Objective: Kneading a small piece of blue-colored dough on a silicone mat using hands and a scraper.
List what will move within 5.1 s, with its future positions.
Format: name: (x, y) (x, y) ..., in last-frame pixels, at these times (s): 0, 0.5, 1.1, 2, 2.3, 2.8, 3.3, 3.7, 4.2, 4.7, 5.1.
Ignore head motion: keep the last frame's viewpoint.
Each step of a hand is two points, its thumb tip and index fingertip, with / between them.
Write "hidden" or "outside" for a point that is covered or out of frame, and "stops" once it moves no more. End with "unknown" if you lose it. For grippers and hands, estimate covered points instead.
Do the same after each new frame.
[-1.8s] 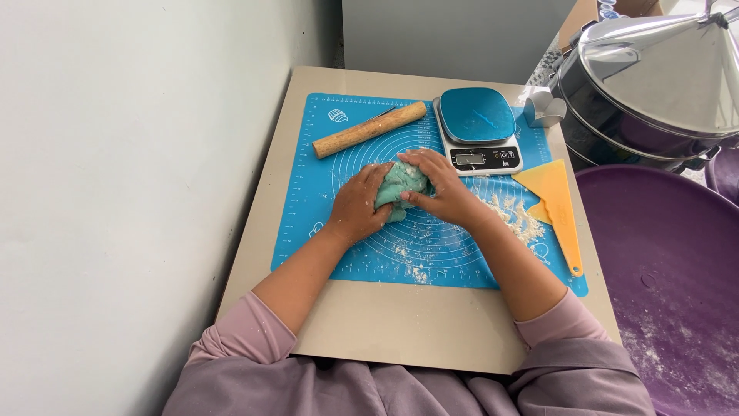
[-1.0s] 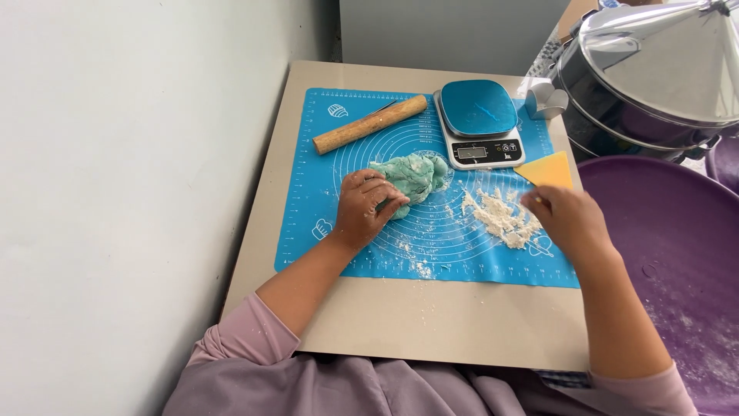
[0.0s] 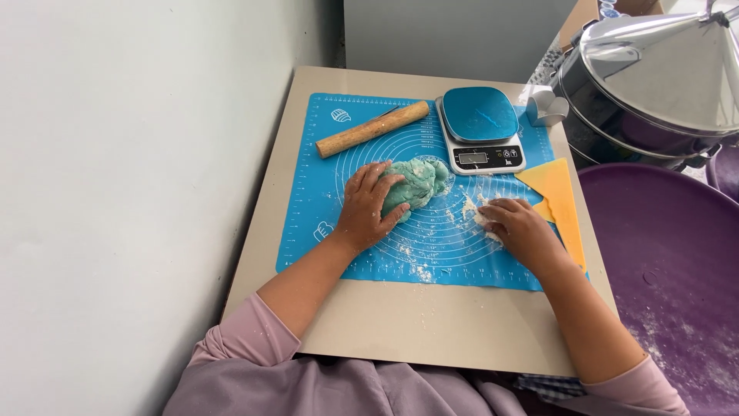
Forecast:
large orange plastic scraper: (558, 200) (558, 200) (562, 200) (511, 144) (427, 162) (396, 128) (398, 149) (411, 152) (405, 145) (382, 156) (400, 148)
blue-green dough lump: (409, 186) (411, 185) (411, 186) (412, 185) (407, 186) (412, 186) (405, 195) (400, 197) (398, 193) (390, 199) (389, 183)
left hand: (407, 204)/(402, 177) (411, 211)/(403, 170) (408, 211)/(405, 168) (412, 218)/(403, 167) (411, 213)/(405, 170) (414, 211)/(407, 170) (408, 203)/(404, 177) (412, 201)/(405, 179) (407, 196)/(401, 175) (412, 224)/(398, 181) (391, 200)/(402, 181)
right hand: (489, 225)/(482, 214) (516, 216)/(509, 205) (552, 233)/(568, 205) (555, 196)/(553, 158) (512, 170)/(492, 151) (442, 109)/(436, 102) (433, 133)/(418, 147) (412, 135)/(403, 152) (409, 125)/(403, 131) (385, 143)/(381, 154) (479, 118)/(451, 133)

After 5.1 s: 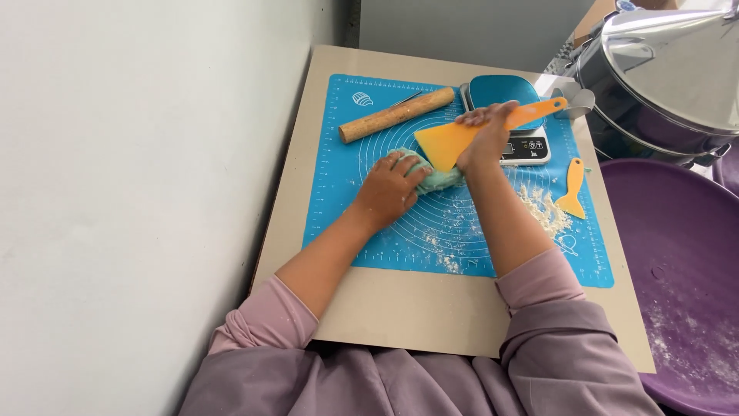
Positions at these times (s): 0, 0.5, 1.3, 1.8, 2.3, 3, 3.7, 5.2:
large orange plastic scraper: (471, 134) (472, 168) (503, 150) (480, 162) (469, 167) (608, 129) (631, 200) (589, 215)
blue-green dough lump: (413, 171) (414, 183) (404, 194) (390, 173) (399, 171) (412, 180) (420, 187) (419, 196)
left hand: (415, 188)/(427, 169) (434, 205)/(424, 187) (423, 235)/(421, 163) (395, 173)/(385, 148) (403, 171)/(363, 138) (397, 184)/(415, 158) (423, 184)/(431, 154) (439, 211)/(427, 182)
right hand: (518, 106)/(487, 122) (484, 150)/(462, 163) (549, 125)/(511, 137) (462, 125)/(456, 138) (444, 137)/(438, 145) (628, 72)/(614, 90) (612, 175)/(623, 170) (589, 180)/(586, 168)

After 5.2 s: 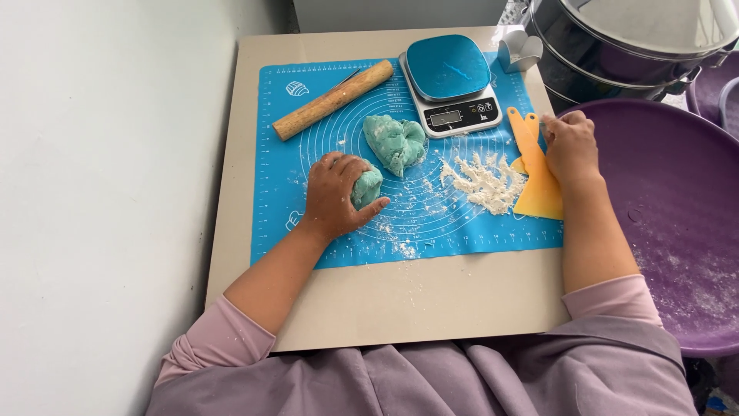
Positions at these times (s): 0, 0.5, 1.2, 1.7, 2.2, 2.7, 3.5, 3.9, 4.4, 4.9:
blue-green dough lump: (364, 185) (363, 181) (363, 179) (353, 183) (354, 181) (369, 198) (376, 164) (383, 154) (353, 173) (367, 189)
left hand: (387, 197)/(370, 169) (383, 192)/(369, 150) (382, 188)/(368, 150) (340, 166)/(322, 128) (374, 195)/(345, 164) (377, 209)/(376, 186) (319, 154)/(323, 140) (351, 161)/(332, 145) (351, 180)/(337, 152) (370, 199)/(347, 157)
right hand: (549, 133)/(544, 121) (556, 124)/(553, 123) (564, 117)/(565, 123) (394, 144)/(388, 148) (366, 193)/(379, 186) (358, 240)/(350, 165) (377, 169)/(383, 152) (386, 164)/(394, 140) (356, 200)/(385, 132) (364, 188)/(361, 158)

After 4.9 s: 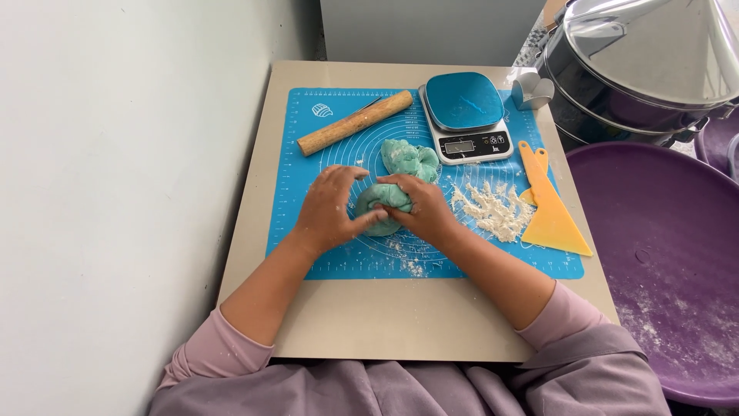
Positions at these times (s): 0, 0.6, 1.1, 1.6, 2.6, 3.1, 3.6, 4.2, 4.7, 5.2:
blue-green dough lump: (382, 207) (421, 170) (384, 221) (390, 228) (381, 220) (406, 206) (387, 218) (385, 206) (372, 199) (370, 198)
left hand: (386, 216)/(367, 175) (352, 173)/(379, 180) (400, 218)/(398, 184) (403, 240)/(396, 188) (384, 198)/(392, 191) (358, 190)/(406, 194) (393, 216)/(381, 184) (407, 226)/(407, 182) (377, 196)/(369, 189) (388, 208)/(375, 169)
right hand: (380, 206)/(380, 177) (413, 178)/(436, 158) (377, 273)/(390, 238) (371, 267)/(372, 199) (374, 293)/(388, 244) (397, 208)/(412, 199) (417, 190)/(396, 162) (465, 188)/(464, 170) (472, 212)/(478, 195) (482, 190)/(478, 192)

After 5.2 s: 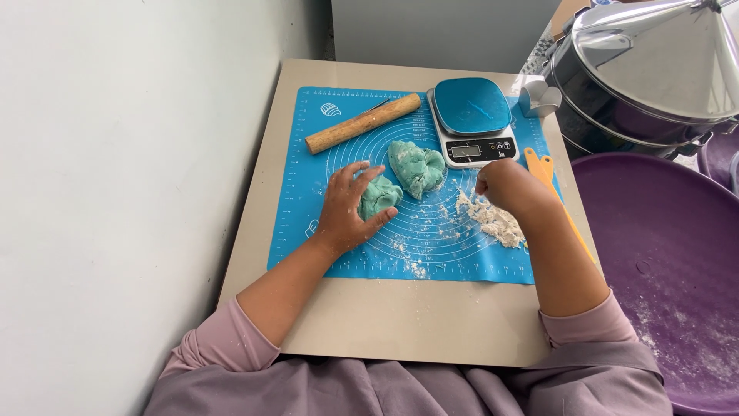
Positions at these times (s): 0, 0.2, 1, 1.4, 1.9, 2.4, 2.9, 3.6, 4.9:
blue-green dough lump: (378, 198) (378, 200) (354, 205) (389, 169) (361, 186) (374, 202) (384, 179) (372, 189) (375, 198)
left hand: (395, 208)/(383, 169) (386, 197)/(378, 174) (324, 169)/(331, 150) (335, 170)/(339, 156) (360, 168)/(363, 165) (377, 191)/(352, 156) (357, 189)/(361, 156) (390, 207)/(371, 160) (366, 179)/(354, 150)
right hand: (488, 194)/(484, 196) (488, 190)/(484, 189) (345, 227)/(340, 187) (381, 166)/(394, 142) (371, 206)/(372, 157) (355, 220)/(352, 189) (411, 170)/(396, 154) (457, 220)/(461, 186) (507, 206)/(502, 199)

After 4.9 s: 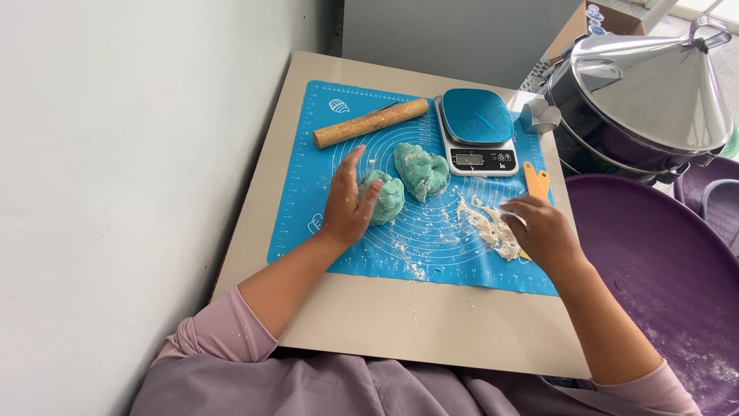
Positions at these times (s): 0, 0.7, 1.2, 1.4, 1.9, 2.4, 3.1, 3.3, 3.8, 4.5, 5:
blue-green dough lump: (382, 196) (373, 198) (381, 189) (372, 187) (385, 199) (389, 195) (395, 200) (408, 181) (381, 195) (394, 219) (385, 215)
left hand: (376, 177)/(364, 147) (345, 167)/(348, 147) (353, 164)/(392, 176) (375, 163)/(385, 164) (378, 179)/(365, 150) (363, 168)/(401, 181) (367, 175)/(374, 171) (356, 166)/(383, 178) (386, 189)/(386, 166) (368, 200)/(365, 152) (367, 187)/(372, 161)
right hand: (506, 216)/(502, 208) (371, 215)/(369, 187) (368, 210)/(380, 182) (353, 222)/(369, 164) (367, 208)/(369, 174) (388, 220)/(392, 143) (387, 184)/(396, 172) (402, 169)/(409, 164) (361, 242)/(371, 229) (383, 227)/(375, 192) (410, 233)/(377, 184)

